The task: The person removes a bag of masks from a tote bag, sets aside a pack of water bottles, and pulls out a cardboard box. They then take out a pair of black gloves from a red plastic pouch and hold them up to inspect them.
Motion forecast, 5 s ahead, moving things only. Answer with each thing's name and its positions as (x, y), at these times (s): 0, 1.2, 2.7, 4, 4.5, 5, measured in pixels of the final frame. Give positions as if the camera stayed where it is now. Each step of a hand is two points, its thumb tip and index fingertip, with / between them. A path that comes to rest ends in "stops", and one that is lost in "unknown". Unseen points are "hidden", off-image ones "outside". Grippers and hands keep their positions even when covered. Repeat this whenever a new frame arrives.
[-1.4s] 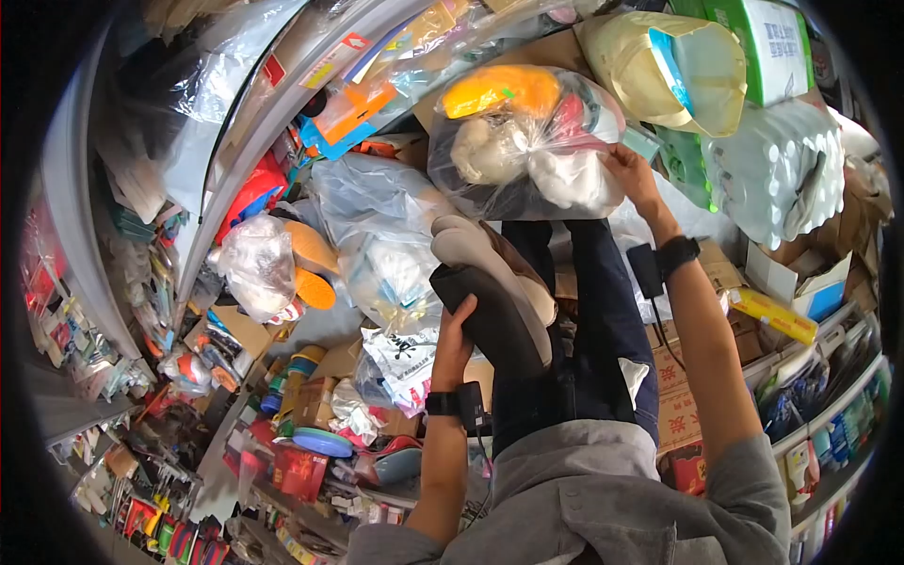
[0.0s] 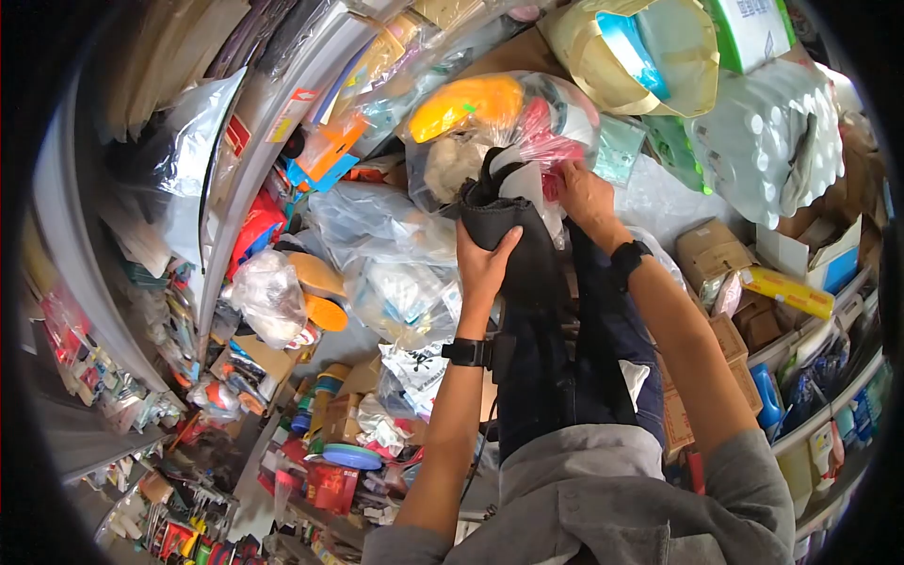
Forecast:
stack of black and beige insoles: (508, 230) (520, 201) (516, 206) (553, 183) (548, 184) (542, 185)
clear plastic bag of colorful insoles: (501, 144) (511, 132) (511, 133) (508, 131) (513, 131) (517, 131)
left hand: (519, 230)/(485, 207) (528, 183)/(517, 144) (550, 172)/(550, 142) (538, 197)/(551, 154) (535, 205)/(539, 160) (524, 129)/(529, 120)
right hand: (554, 178)/(568, 175) (569, 163)/(575, 153) (577, 184)/(584, 187) (585, 169)/(591, 171) (529, 216)/(552, 175) (518, 243)/(522, 186)

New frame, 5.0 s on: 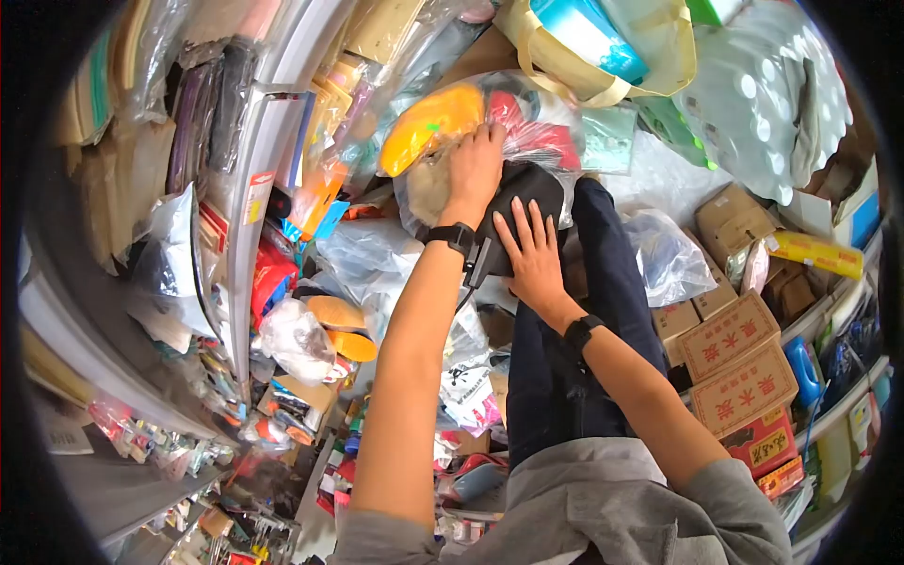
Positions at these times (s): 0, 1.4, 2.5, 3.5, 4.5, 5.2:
stack of black and beige insoles: (523, 205) (493, 185) (487, 182) (502, 178) (517, 156) (512, 159)
clear plastic bag of colorful insoles: (484, 153) (466, 148) (461, 147) (461, 146) (476, 137) (484, 135)
left hand: (492, 149)/(494, 138) (473, 156)/(460, 148) (466, 148)/(448, 154) (461, 167)/(449, 150) (474, 172)/(463, 163) (473, 178)/(465, 166)
right hand: (510, 268)/(499, 212) (505, 203)/(498, 142) (507, 181)/(480, 157) (519, 233)/(537, 173) (496, 172)/(500, 167) (499, 193)/(504, 172)

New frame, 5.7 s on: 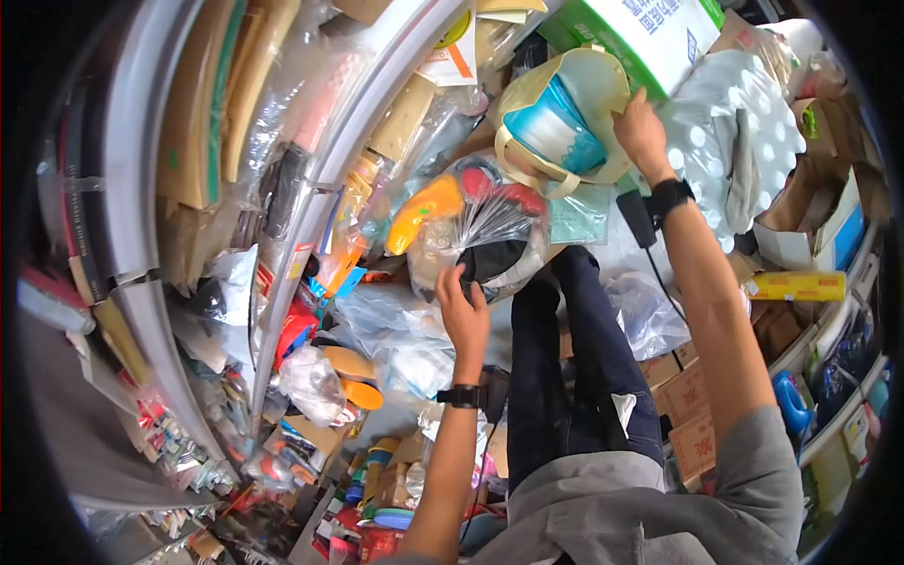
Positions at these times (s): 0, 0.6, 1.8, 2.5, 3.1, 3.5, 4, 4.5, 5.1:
clear plastic bag of colorful insoles: (473, 226) (360, 387) (360, 387) (360, 387) (360, 387) (360, 387) (360, 387) (360, 387) hidden
pale yellow tote bag: (564, 123) (493, 154) (408, 304) (449, 315) (451, 347) (450, 353) (451, 343) (460, 342) (493, 323)
blue pack of masks: hidden hidden hidden hidden hidden hidden (445, 337) (424, 421) (282, 491)
left hand: (475, 285)/(460, 267) (484, 338)/(477, 324) (358, 482)/(336, 480) (413, 485)/(416, 483) (431, 382)/(435, 374) (421, 401)/(425, 395) (428, 352)/(432, 331) (397, 420)/(392, 410) (281, 499)/(283, 488)
right hand: (614, 108)/(631, 95) (563, 146)/(574, 153) (474, 428)/(482, 409) (505, 438)/(512, 423) (507, 424)/(531, 416) (489, 413)/(517, 403) (484, 407)/(514, 394) (489, 402)/(519, 389) (488, 373)/(514, 358)

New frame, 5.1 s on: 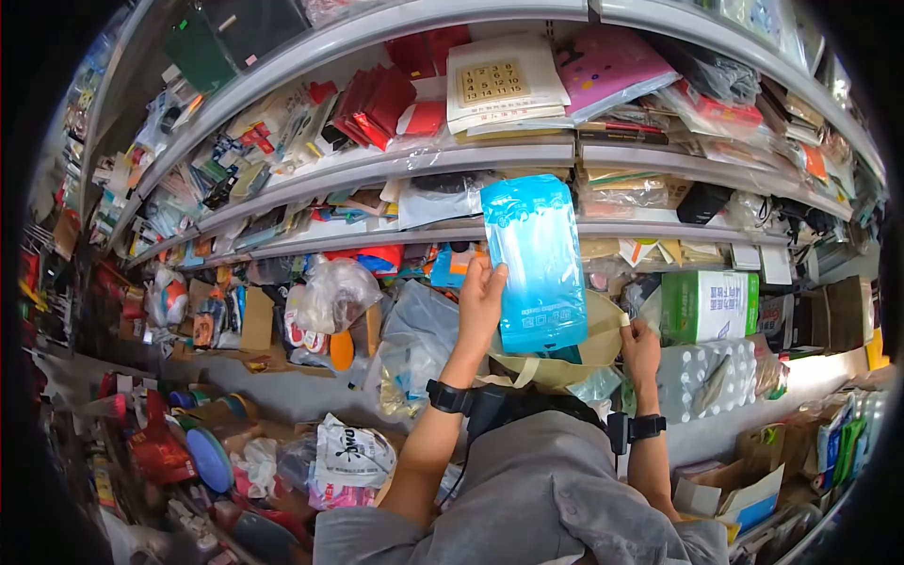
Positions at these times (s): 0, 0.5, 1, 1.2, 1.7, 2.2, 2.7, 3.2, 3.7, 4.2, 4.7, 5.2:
pale yellow tote bag: (572, 353) (544, 341) (548, 335) (543, 339) (540, 340) (544, 340) (559, 327) (551, 326) (561, 331) (564, 337) (555, 334) (562, 346)
blue pack of masks: (534, 263) (569, 322) (558, 344) (549, 356) hidden hidden hidden hidden hidden hidden hidden hidden
left hand: (503, 267)/(500, 267) (537, 319)/(544, 307) (538, 346)/(560, 339) (518, 354)/(540, 339) (497, 350)/(504, 353) (480, 341)/(448, 332) (521, 366)/(515, 338) (515, 365)/(511, 344) (519, 371)/(517, 349) (521, 381)/(518, 361) stops
right hand: (625, 326)/(628, 335) (624, 327)/(630, 338) (620, 327)/(626, 338) (620, 334)/(625, 343) (618, 337)/(623, 344) (624, 340)/(629, 348) (554, 348)/(561, 337) (543, 371)/(551, 366) (545, 363)/(559, 359) (555, 332)/(559, 331) (546, 330)/(551, 327) (572, 380)/(581, 376)

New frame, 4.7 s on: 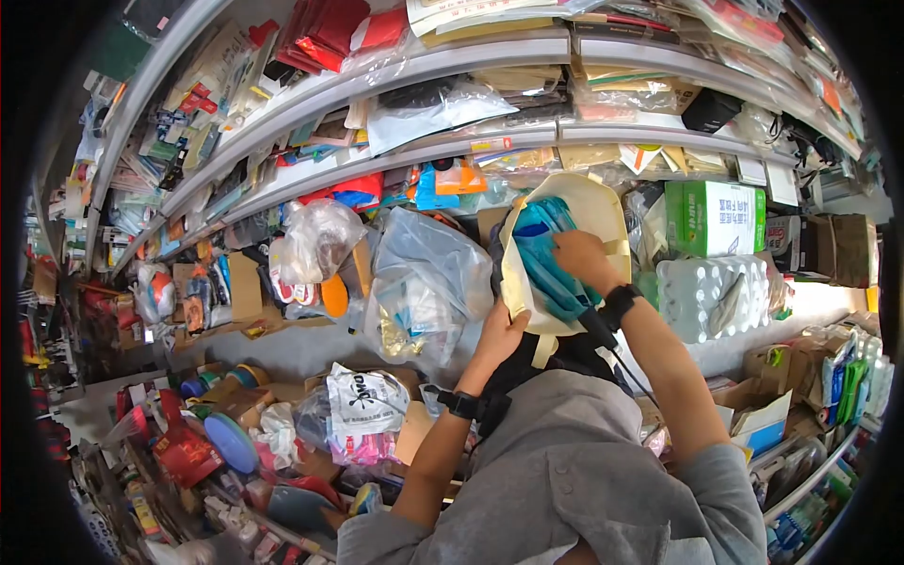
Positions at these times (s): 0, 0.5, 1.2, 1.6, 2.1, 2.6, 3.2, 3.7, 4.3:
pale yellow tote bag: (565, 254) (573, 267) (571, 267) (568, 258) (562, 273) (563, 260) (568, 283) (561, 295) (562, 297)
left hand: (525, 313)/(519, 290) (529, 310)/(523, 286) (538, 318)/(533, 292) (536, 312)/(531, 286) (533, 319)/(531, 301) (509, 294)/(510, 283) (517, 254)/(518, 254) (493, 243)/(509, 256) (507, 302)/(496, 313)
right hand: (554, 249)/(558, 245) (586, 304)/(595, 298) (575, 296)/(576, 292) (564, 271)/(561, 265) (616, 244)/(628, 209) (635, 239)/(635, 235) (594, 279)/(600, 278) (630, 258)/(610, 262) (626, 262)/(609, 258)

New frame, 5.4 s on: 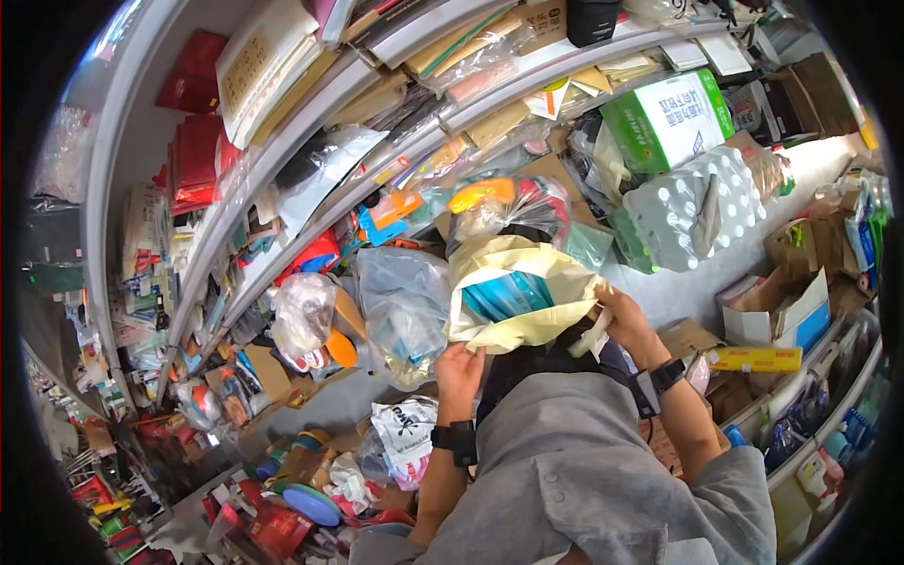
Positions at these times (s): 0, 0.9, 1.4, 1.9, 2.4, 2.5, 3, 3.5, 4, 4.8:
stack of black and beige insoles: (523, 232) (523, 232) (533, 233) (532, 252) (528, 218) (533, 201) (549, 183) (593, 138) stops
clear plastic bag of colorful insoles: (508, 215) (508, 215) (519, 211) (526, 237) (528, 221) (520, 207) (514, 200) (525, 189) (526, 171) (526, 171)
pale yellow tote bag: (518, 294) (627, 272) (620, 276) (623, 264) (630, 279) (635, 278) (646, 303) (619, 259) (590, 160) (582, 173)
left hand: (461, 342)/(470, 326) (491, 243)/(487, 236) (522, 227)/(503, 229) (523, 263)/(511, 263) (508, 237)/(491, 245) (501, 219)/(485, 230) (488, 198)/(474, 210) (514, 197)/(494, 186) (573, 167)/(564, 167) (561, 230)/(552, 230)
right hand: (597, 286)/(585, 284) (681, 291)/(661, 289) (676, 296)/(659, 294) (677, 286)/(663, 283) (683, 308)/(668, 305) (684, 306)/(669, 303) (685, 338)/(673, 332) (661, 283)/(650, 283) (634, 185)/(622, 191) (701, 202)/(718, 188)

